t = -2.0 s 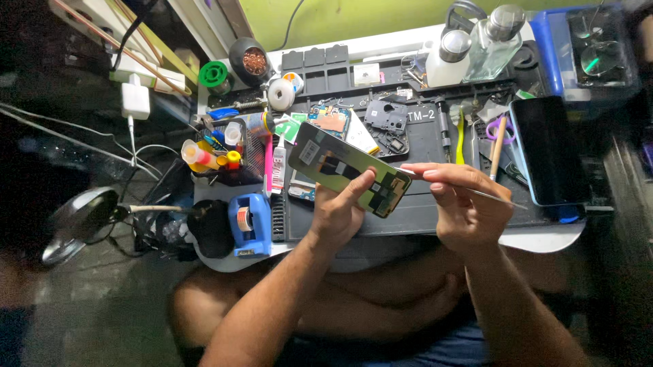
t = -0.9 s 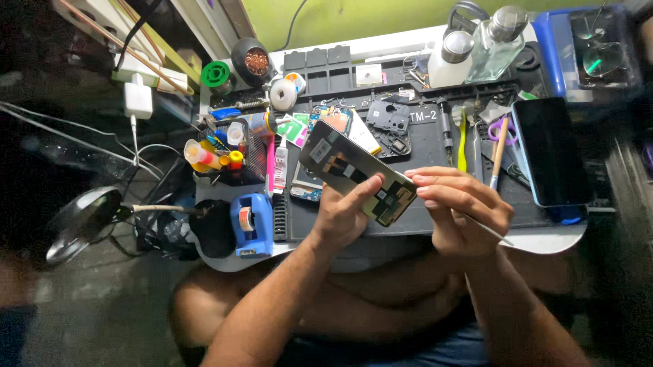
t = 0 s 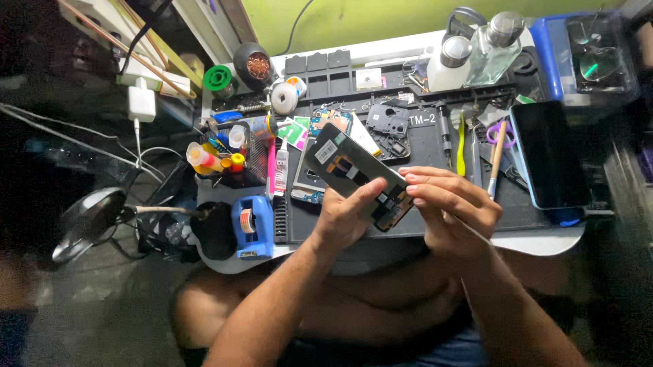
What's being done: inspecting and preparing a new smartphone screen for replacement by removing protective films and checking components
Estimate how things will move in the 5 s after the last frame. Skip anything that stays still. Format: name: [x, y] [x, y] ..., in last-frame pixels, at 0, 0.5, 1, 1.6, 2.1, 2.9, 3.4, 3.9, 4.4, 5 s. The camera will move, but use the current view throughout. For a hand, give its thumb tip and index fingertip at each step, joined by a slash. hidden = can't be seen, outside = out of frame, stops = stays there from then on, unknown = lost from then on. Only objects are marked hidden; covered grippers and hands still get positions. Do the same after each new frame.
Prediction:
smartphone replacement screen: [360, 176] [360, 177] [360, 175] [359, 176] [359, 176] [369, 166] [369, 168] [370, 170] [378, 174] [383, 177]
thin metal pry tool: [458, 219] [460, 220] [465, 216] [459, 217] [456, 210] [471, 144] [449, 150] [432, 152] [428, 166] [430, 167]
left hand: [382, 184]/[383, 168] [381, 185]/[381, 167] [380, 183]/[380, 164] [380, 184]/[383, 169] [383, 184]/[384, 168] [385, 179]/[382, 175] [382, 178]/[375, 172] [382, 176]/[375, 172] [397, 187]/[385, 173] [400, 188]/[389, 171]
right hand: [415, 195]/[405, 193] [411, 194]/[407, 194] [419, 193]/[412, 195] [410, 189]/[405, 191] [412, 187]/[404, 189] [456, 158]/[434, 164] [443, 156]/[429, 163] [436, 158]/[422, 162] [410, 187]/[411, 175] [411, 194]/[413, 175]

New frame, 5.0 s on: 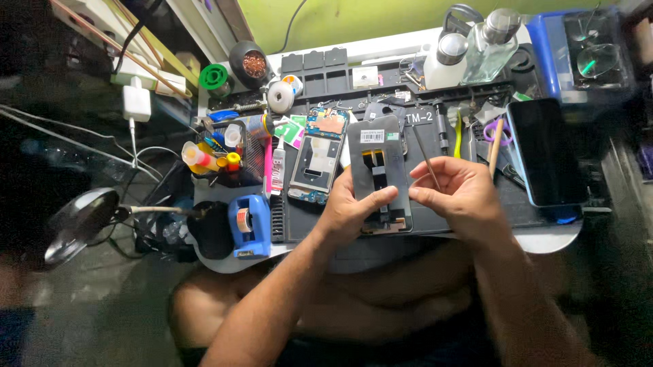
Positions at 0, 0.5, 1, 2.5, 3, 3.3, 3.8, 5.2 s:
right hand: [409, 193]/[411, 174] [409, 192]/[413, 172] [411, 189]/[414, 170] [406, 191]/[408, 173] [410, 191]/[409, 170] [413, 187]/[410, 168] [419, 185]/[416, 168] [410, 192]/[410, 172]

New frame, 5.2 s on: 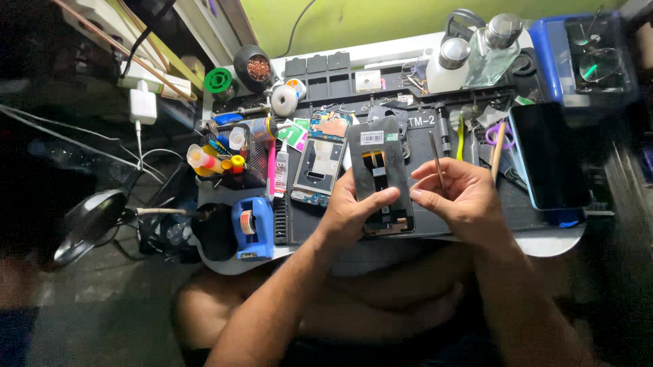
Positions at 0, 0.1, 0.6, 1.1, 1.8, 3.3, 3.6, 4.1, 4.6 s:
left hand: [396, 190]/[389, 168] [397, 190]/[389, 169] [398, 193]/[391, 173] [398, 195]/[392, 173] [398, 194]/[392, 174] [405, 202]/[399, 175] [402, 197]/[397, 174] [404, 195]/[396, 176] [402, 193]/[394, 170]
right hand: [413, 195]/[414, 175] [414, 193]/[414, 174] [416, 193]/[417, 168] [416, 194]/[417, 167] [420, 189]/[422, 164] [417, 191]/[422, 168] [416, 188]/[423, 169] [424, 182]/[427, 163] [409, 178]/[412, 160]

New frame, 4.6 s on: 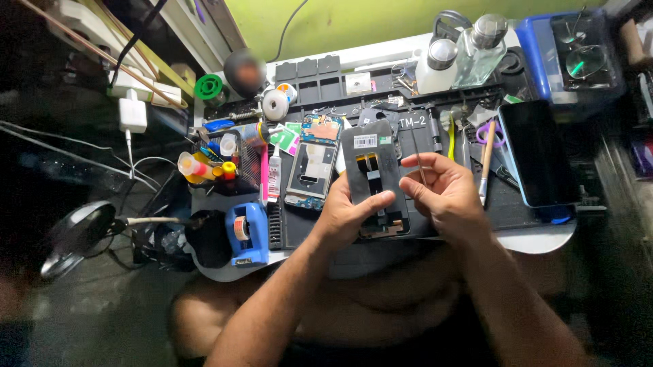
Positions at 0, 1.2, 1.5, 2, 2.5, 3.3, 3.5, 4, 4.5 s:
thin metal pry tool: [420, 166] [412, 169] [417, 161] [425, 158] [457, 153] [428, 166] [429, 165] [425, 157] [400, 154]
left hand: [392, 195]/[384, 172] [384, 184]/[376, 171] [396, 192]/[389, 175] [387, 185]/[377, 173] [379, 161]/[383, 164] [392, 186]/[380, 174] [391, 190]/[380, 179] [390, 189]/[383, 173] [385, 193]/[361, 163]
right hand: [399, 179]/[402, 161] [399, 174]/[394, 176] [403, 162]/[394, 183] [397, 171]/[396, 165] [440, 151]/[429, 180] [405, 178]/[400, 180] [403, 177]/[398, 183] [400, 171]/[395, 176] [375, 164]/[375, 170]

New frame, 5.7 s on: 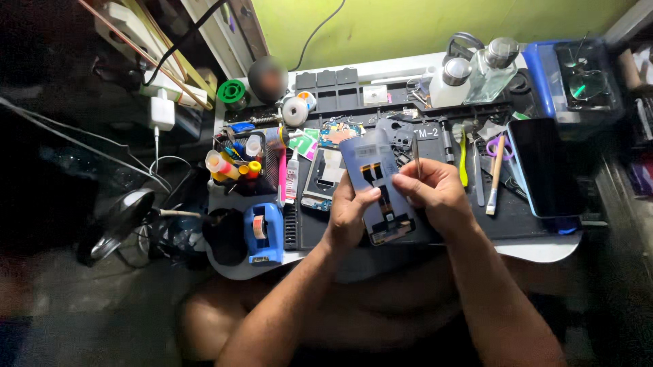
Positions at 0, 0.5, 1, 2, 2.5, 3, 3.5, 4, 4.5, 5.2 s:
smartphone replacement screen: [377, 188] [391, 186] [359, 172] [348, 170] stops
thin metal pry tool: [418, 167] [454, 149] [428, 164] [425, 157] [420, 159] [431, 157] [437, 156] [437, 158] stops
left hand: [380, 188]/[377, 168] [326, 187]/[386, 169] [379, 184]/[387, 182] [377, 179]/[384, 189] [375, 177]/[382, 188] [378, 179]/[385, 189] [378, 182]/[383, 190] [381, 178]/[386, 189] [376, 176]/[381, 187] [375, 181]/[382, 190]
right hand: [398, 176]/[400, 178] [430, 149]/[422, 148] [397, 190]/[411, 190] [414, 161]/[403, 171] [404, 169]/[395, 177] [403, 174]/[402, 165] [404, 174]/[412, 165] [401, 176]/[414, 165] [403, 173]/[418, 163] [402, 174]/[412, 159]

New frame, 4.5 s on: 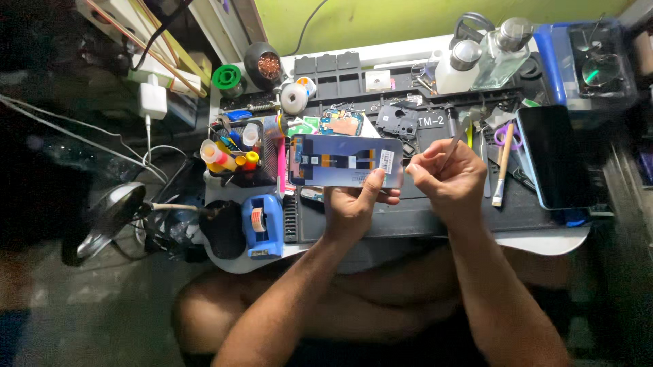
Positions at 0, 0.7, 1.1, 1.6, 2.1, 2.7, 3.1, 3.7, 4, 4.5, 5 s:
smartphone replacement screen: [346, 161] [346, 163] [347, 164] [347, 163] [344, 162] [347, 162] [350, 164] [348, 163] [348, 163] [345, 161] [360, 169]
thin metal pry tool: [451, 150] [450, 148] [445, 146] [449, 147] [455, 148] [447, 146] [446, 149] [450, 149] [451, 148] [457, 148] [469, 138]
left hand: [381, 167]/[386, 178] [379, 172]/[386, 181] [380, 171]/[388, 181] [381, 171]/[388, 182] [378, 171]/[382, 179] [379, 173]/[386, 181] [383, 174]/[388, 185] [382, 170]/[387, 180] [379, 169]/[386, 179] [378, 170]/[385, 180] [385, 181]/[371, 197]
right hand: [408, 163]/[424, 152] [407, 164]/[418, 149] [404, 167]/[414, 146] [408, 167]/[418, 146] [412, 165]/[422, 147] [407, 166]/[416, 148] [403, 170]/[415, 148] [407, 169]/[418, 148] [411, 168]/[420, 150] [416, 166]/[426, 149] [428, 148]/[435, 141]

